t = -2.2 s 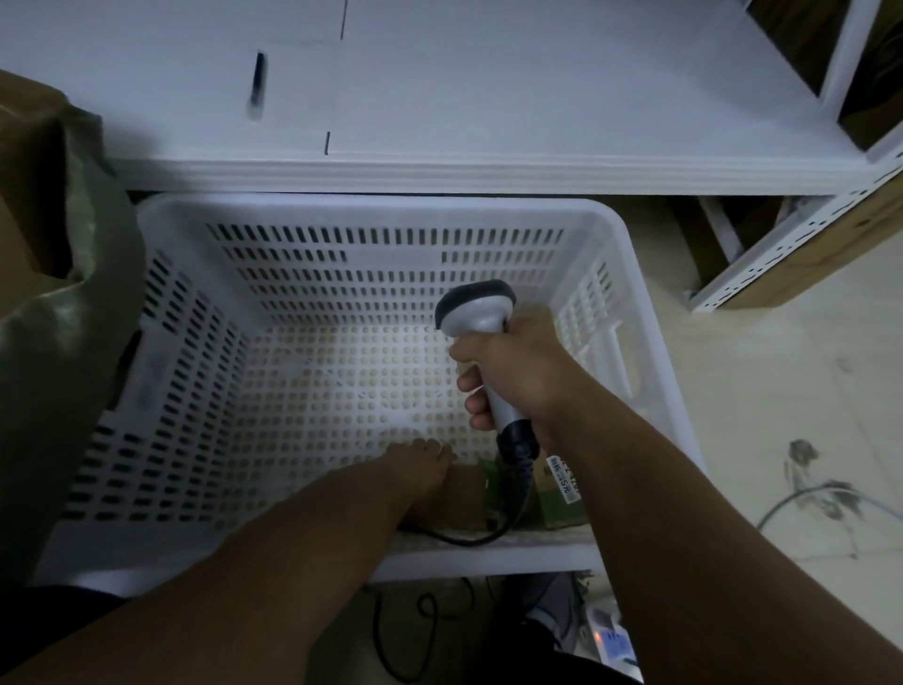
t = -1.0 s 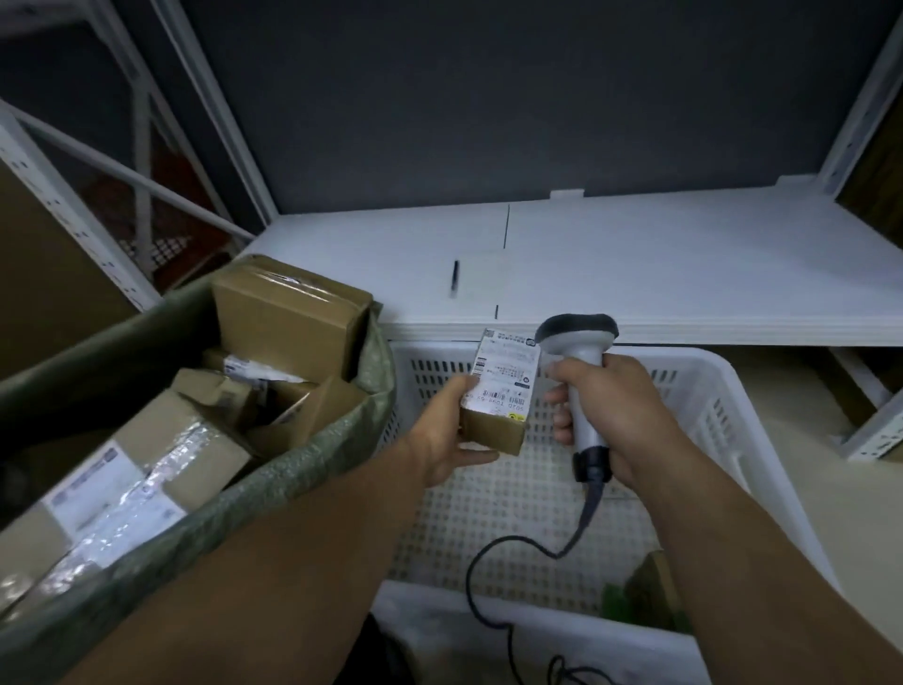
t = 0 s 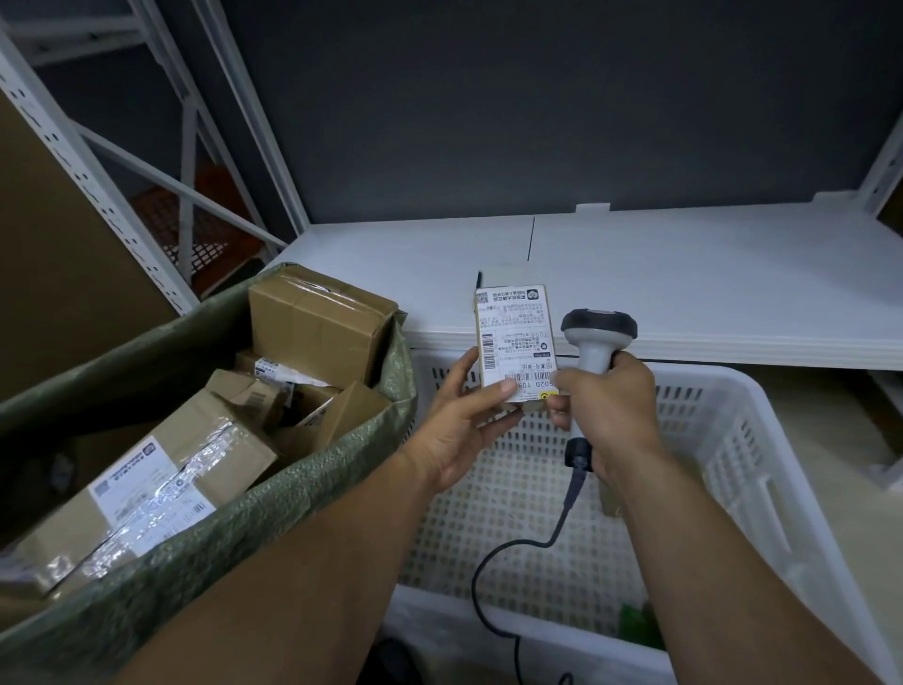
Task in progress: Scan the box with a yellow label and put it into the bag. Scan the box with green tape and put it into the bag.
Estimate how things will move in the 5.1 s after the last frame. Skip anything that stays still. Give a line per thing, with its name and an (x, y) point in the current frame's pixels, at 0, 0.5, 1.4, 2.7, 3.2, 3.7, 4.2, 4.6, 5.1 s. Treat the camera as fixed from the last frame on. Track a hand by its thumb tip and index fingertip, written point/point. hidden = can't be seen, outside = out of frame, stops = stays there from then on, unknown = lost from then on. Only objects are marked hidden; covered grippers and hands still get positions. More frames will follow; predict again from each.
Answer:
gray corded barcode scanner: (593, 367) (584, 363) (610, 376) (514, 342) (517, 346) (586, 362) (695, 426) (717, 443) (717, 449)
small box with yellow-marked label: (514, 345) (486, 347) (465, 359) (306, 319) (325, 373) (319, 389) stops
cardboard box with green tape: (685, 618) (685, 618) (685, 618) (685, 618) (685, 618) (685, 618) (685, 618) (685, 618) (722, 618)
left hand: (517, 396)/(492, 356) (486, 398)/(485, 379) (472, 402)/(470, 381) (334, 321)/(327, 342) (299, 371)/(279, 389) (421, 348)/(386, 327) (613, 479)/(587, 463) (692, 575)/(682, 572) (696, 613)/(699, 593)
right hand: (559, 374)/(567, 364) (551, 366)/(552, 364) (565, 357)/(575, 379) (473, 323)/(485, 343) (476, 330)/(488, 348) (546, 341)/(555, 357) (656, 407)/(658, 426) (678, 421)/(681, 442) (679, 430)/(682, 449)

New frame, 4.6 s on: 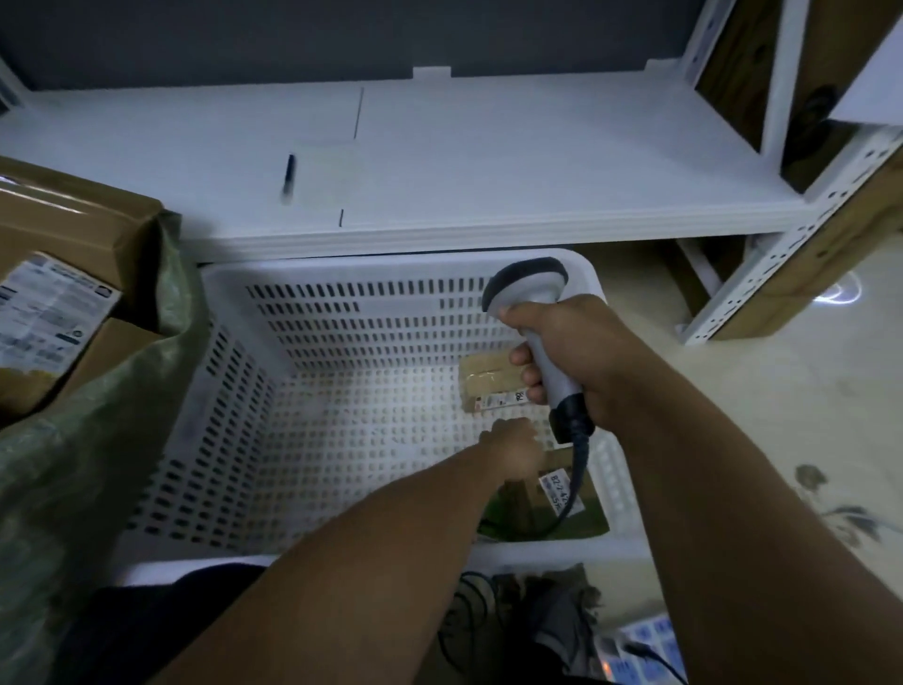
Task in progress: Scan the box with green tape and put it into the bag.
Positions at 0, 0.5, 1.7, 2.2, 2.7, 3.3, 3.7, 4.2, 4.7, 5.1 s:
gray corded barcode scanner: (540, 329) (541, 336) (505, 305) (395, 270) (363, 263) (371, 256) (420, 264) stops
cardboard box with green tape: (553, 500) (556, 493) (461, 412) (329, 310) (276, 253) (274, 240) (284, 241) (285, 244) (270, 244) (275, 252)
left hand: (534, 457)/(527, 455) (538, 490)/(542, 470) (440, 387)/(441, 391) (301, 332)/(325, 317) (284, 331)/(297, 311) (298, 326)/(286, 296) (313, 328)/(307, 297) (315, 332)/(288, 300) (311, 329)/(290, 296) (304, 333)/(304, 303)
right hand: (500, 311)/(506, 334) (503, 320)/(509, 341) (465, 283)/(471, 306) (355, 229)/(355, 268) (320, 225)/(321, 246) (310, 239)/(327, 265) (356, 241)/(377, 268) stops

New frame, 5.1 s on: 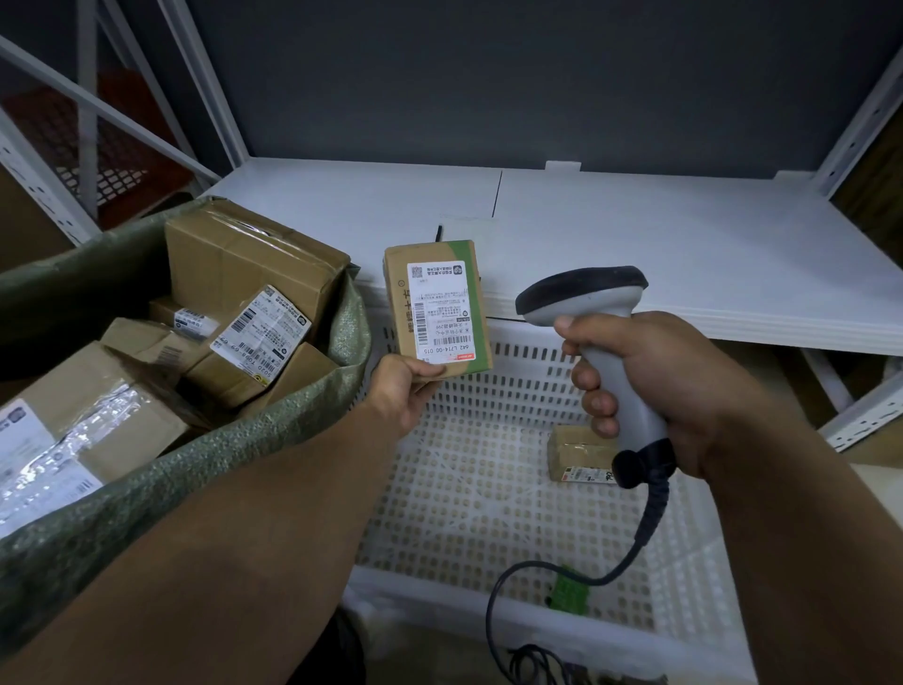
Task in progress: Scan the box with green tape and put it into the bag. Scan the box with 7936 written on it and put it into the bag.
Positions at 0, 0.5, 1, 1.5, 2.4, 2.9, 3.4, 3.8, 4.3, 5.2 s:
gray corded barcode scanner: (604, 350) (593, 336) (476, 291) (450, 290) (595, 351) (620, 400) (621, 420) (628, 394) (603, 346) (616, 333)
cardboard box with green tape: (437, 309) (447, 296) (278, 212) (135, 273) (206, 276) stops
cardboard box marked 7936: (584, 455) (584, 455) (584, 455) (584, 455) (584, 455) (584, 455) (586, 460) (573, 464) (489, 340) (438, 305)
left hand: (443, 379)/(448, 354) (454, 361)/(456, 341) (356, 276)/(340, 276) (177, 228)/(234, 277) (510, 386)/(506, 384) (571, 443)/(553, 425) (579, 473)/(577, 438) (563, 477)/(544, 459) (473, 396)/(480, 381) (441, 357)/(437, 345)
right hand: (553, 325)/(564, 348) (538, 310)/(549, 328) (434, 272)/(441, 281) (409, 271)/(420, 282) (559, 336)/(558, 348) (596, 394)/(594, 402) (603, 410)/(598, 424) (603, 387)/(601, 394) (562, 326)/(557, 342) (569, 310)/(573, 337)

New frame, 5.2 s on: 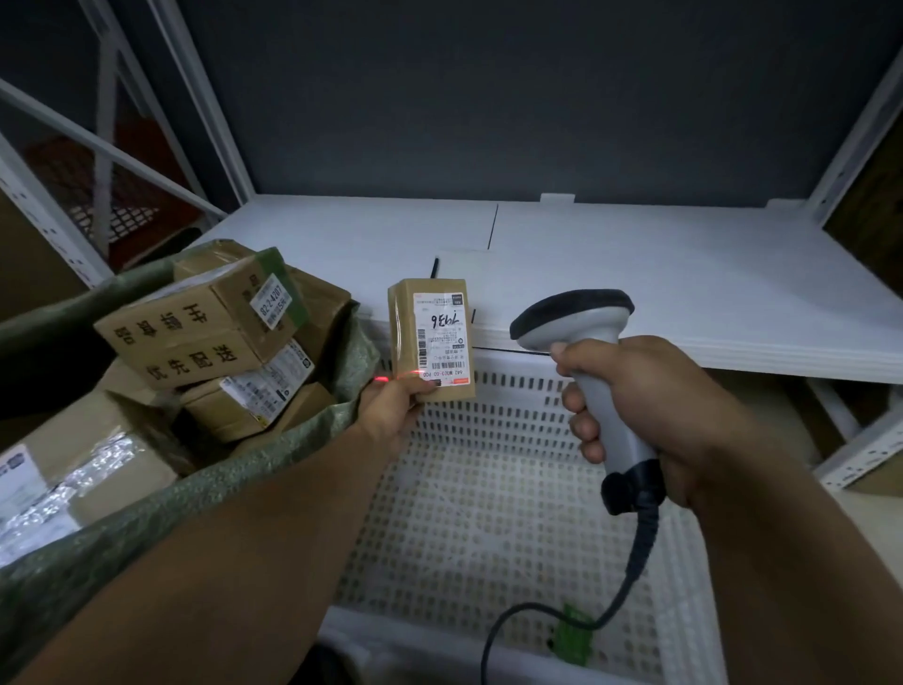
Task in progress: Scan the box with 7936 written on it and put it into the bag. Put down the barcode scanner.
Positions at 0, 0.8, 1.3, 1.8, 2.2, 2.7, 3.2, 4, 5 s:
gray corded barcode scanner: (595, 374) (598, 376) (594, 373) (532, 330) (431, 284) (399, 304) (414, 310) (497, 338) outside
cardboard box marked 7936: (432, 339) (433, 343) (439, 342) (443, 324) (280, 250) (128, 343) (108, 361) (140, 375) (140, 375)
left hand: (435, 391)/(431, 379) (423, 398)/(431, 383) (429, 399)/(437, 382) (414, 383)/(429, 367) (279, 336)/(279, 314) (139, 377)/(152, 361) (143, 412)/(156, 392) (319, 342)/(320, 339) (685, 192)/(714, 175)
right hand: (548, 352)/(554, 379) (551, 353)/(559, 381) (548, 350)/(556, 375) (494, 334)/(500, 339) (387, 286)/(400, 278) (353, 308)/(368, 304) (370, 313)/(384, 310) (453, 348)/(458, 346) outside

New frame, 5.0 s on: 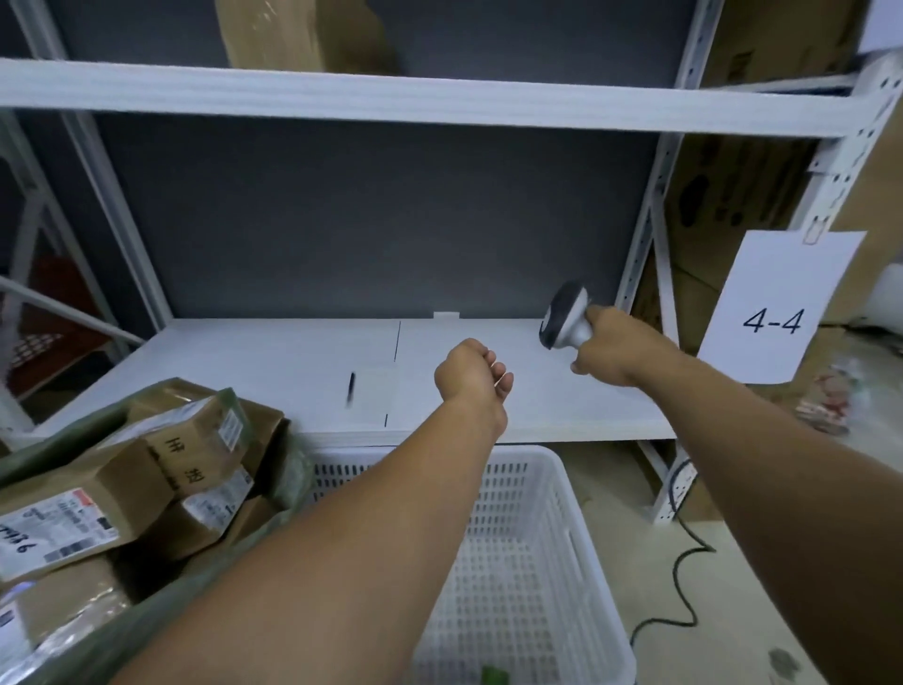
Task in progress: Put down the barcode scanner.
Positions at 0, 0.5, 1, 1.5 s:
gray corded barcode scanner: (573, 328) (525, 316) (526, 356) (522, 374)
left hand: (484, 362)/(496, 355) (440, 353)/(448, 348) (442, 368)/(447, 363) (441, 378)/(446, 375)
right hand: (579, 357)/(578, 328) (517, 334)/(525, 318) (517, 359)/(527, 362) (522, 379)/(524, 380)

